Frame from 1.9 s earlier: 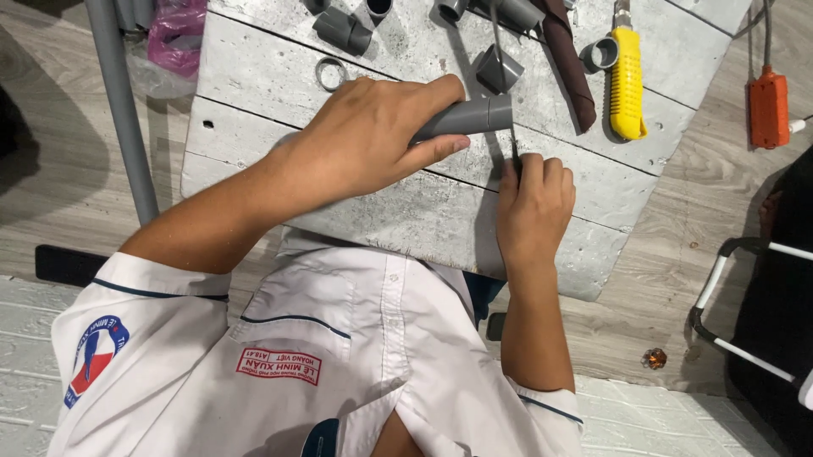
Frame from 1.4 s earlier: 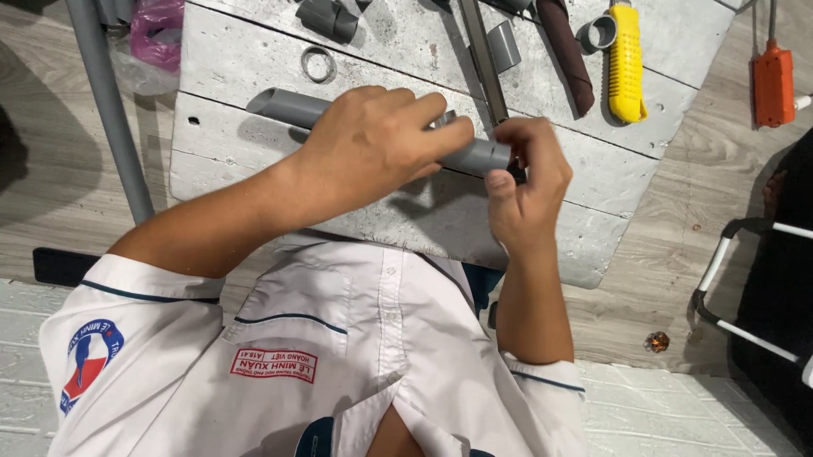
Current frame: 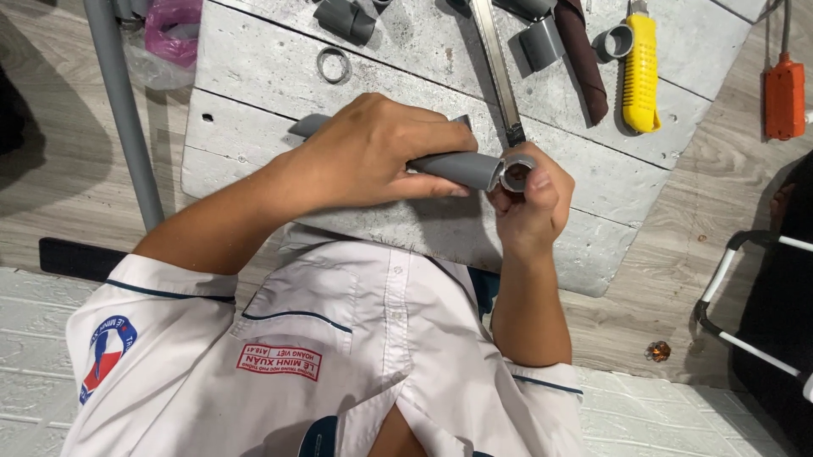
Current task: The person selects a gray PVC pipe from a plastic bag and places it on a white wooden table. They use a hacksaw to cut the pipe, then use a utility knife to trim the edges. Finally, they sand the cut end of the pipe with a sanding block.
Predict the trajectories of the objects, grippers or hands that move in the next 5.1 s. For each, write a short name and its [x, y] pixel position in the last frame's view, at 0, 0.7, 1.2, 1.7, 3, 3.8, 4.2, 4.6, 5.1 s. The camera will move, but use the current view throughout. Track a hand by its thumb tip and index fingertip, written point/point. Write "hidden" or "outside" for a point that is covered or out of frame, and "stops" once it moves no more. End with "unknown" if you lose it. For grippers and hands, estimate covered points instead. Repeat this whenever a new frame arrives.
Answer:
gray PVC pipe with slanted end: [400, 152] [416, 163] [388, 132] [415, 154] [425, 115] [403, 96] [390, 102] stops
short gray PVC ring: [517, 174] [516, 180] [503, 146] [563, 145] hidden hidden hidden hidden hidden
yellow utility knife: [640, 66] [640, 66] [640, 66] [640, 66] [570, 142] [496, 146] [497, 134] [490, 151] [482, 156]
left hand: [455, 193]/[459, 157] [462, 201]/[465, 163] [456, 156]/[436, 118] [453, 166]/[442, 192] [502, 194]/[459, 114] [486, 156]/[443, 93] [469, 143]/[423, 107] [469, 173]/[427, 106] [467, 175]/[425, 107]
right hand: [543, 171]/[498, 172] [545, 178]/[486, 184] [489, 145]/[511, 145] [587, 156]/[550, 150] [609, 134]/[542, 126] [479, 154]/[486, 155] [471, 126]/[480, 126] [468, 156]/[477, 166] [457, 154]/[479, 167]

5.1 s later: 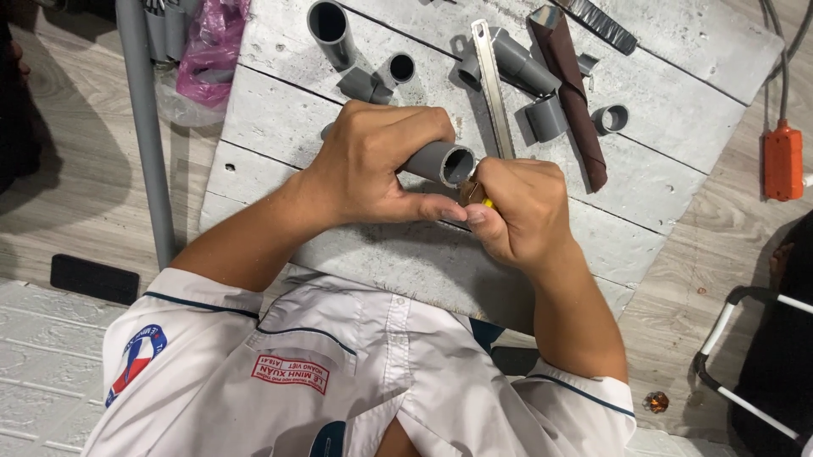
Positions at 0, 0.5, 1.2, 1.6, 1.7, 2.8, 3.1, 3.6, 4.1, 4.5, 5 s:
gray PVC pipe with slanted end: [406, 154] [405, 157] [406, 152] [403, 156] [402, 157] [401, 170] [401, 150] [425, 158] [433, 157] [436, 161] [424, 127]
yellow utility knife: [486, 202] [489, 203] [492, 163] [503, 173] [503, 176] [513, 180] [559, 160] [554, 164] [561, 173] [612, 138] [675, 105]
left hand: [472, 219]/[436, 156] [470, 221]/[433, 162] [474, 190]/[436, 154] [472, 200]/[434, 157] [469, 208]/[434, 160] [462, 203]/[443, 173] [429, 169]/[429, 119] [460, 151]/[478, 117] [460, 163]/[492, 105] [463, 167]/[502, 104] [450, 96]/[473, 43]
right hand: [464, 199]/[484, 209] [466, 202]/[486, 215] [490, 164]/[491, 197] [477, 181]/[470, 152] [473, 182]/[466, 135] [468, 180]/[466, 129] [526, 158]/[543, 84] [489, 156]/[546, 74] [491, 163]/[557, 90] [567, 106]/[645, 47] [658, 71]/[674, 98]

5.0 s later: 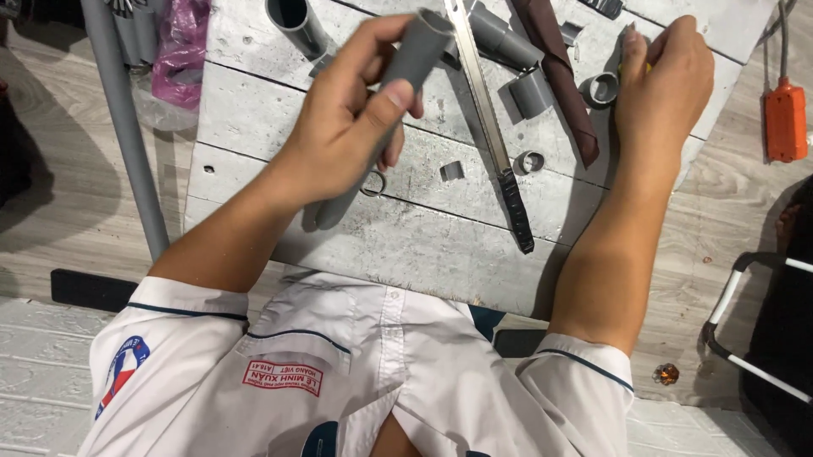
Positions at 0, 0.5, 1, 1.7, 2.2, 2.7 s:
gray PVC pipe with slanted end: [381, 117] [386, 127] [378, 180] [394, 136] [396, 140] [403, 142]
yellow utility knife: [648, 66] [639, 96] stops
rolled brown sandpaper: [561, 72] [562, 72] [456, 108] [477, 114] [538, 69] [497, 113]
left hand: [403, 82]/[421, 23] [401, 74]/[432, 13] [435, 124]/[460, 62] [422, 116]/[447, 53] [427, 141]/[455, 71] [441, 150]/[462, 77]
right hand: [638, 32]/[657, 59] [558, 55]/[575, 56] [467, 93]/[500, 67] [467, 86]/[495, 65] [533, 49]/[549, 20] [493, 86]/[505, 40]

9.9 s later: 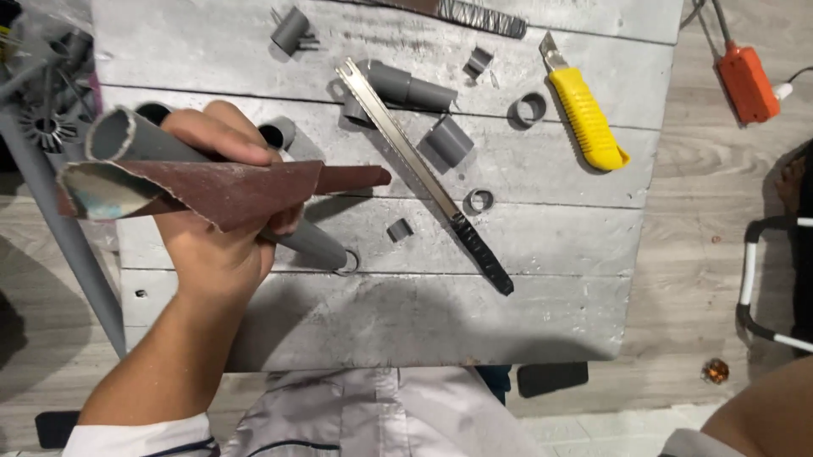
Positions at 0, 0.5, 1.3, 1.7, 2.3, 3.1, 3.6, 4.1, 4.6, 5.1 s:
gray PVC pipe with slanted end: [222, 197] [263, 213] [341, 240] [329, 245] [335, 260] [330, 244] [336, 240] [328, 216] [325, 242] [315, 230]
rolled brown sandpaper: [222, 190] [292, 199] [458, 152] [423, 223] [433, 154] [408, 195] [469, 243] [454, 206] [399, 242] [440, 176]
left hand: [280, 169]/[250, 153] [327, 211]/[301, 175] [383, 257]/[375, 199] [372, 260]/[385, 201] [377, 285]/[382, 222] [377, 263]/[375, 220] [372, 256]/[384, 204] [358, 223]/[354, 174] [373, 257]/[363, 203] [371, 242]/[360, 186]

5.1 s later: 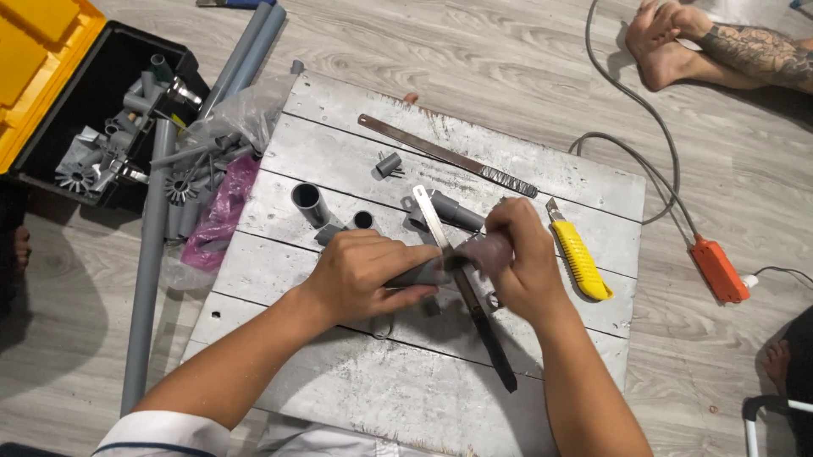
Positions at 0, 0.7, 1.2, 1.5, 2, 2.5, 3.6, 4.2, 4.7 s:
gray PVC pipe with slanted end: [400, 274] [397, 284] [391, 292] [397, 283] [401, 290] [396, 272] [396, 267] [395, 258] [398, 265]
rolled brown sandpaper: [486, 254] [463, 283] [458, 269] [446, 306] [479, 266] [489, 283] [478, 235] [465, 224] [496, 213]
left hand: [436, 287]/[434, 251] [427, 298]/[429, 260] [429, 307]/[437, 269] [422, 300]/[431, 258] [426, 309]/[436, 265] [414, 269]/[436, 274] [420, 272]/[439, 220] [417, 269]/[436, 241] [417, 267]/[437, 253]
right hand: [479, 239]/[486, 230] [477, 288]/[467, 245] [467, 298]/[460, 227] [443, 325]/[454, 262] [498, 291]/[490, 231] [482, 324]/[504, 244] [483, 236]/[481, 224] [482, 241]/[471, 222] [498, 221]/[489, 209]

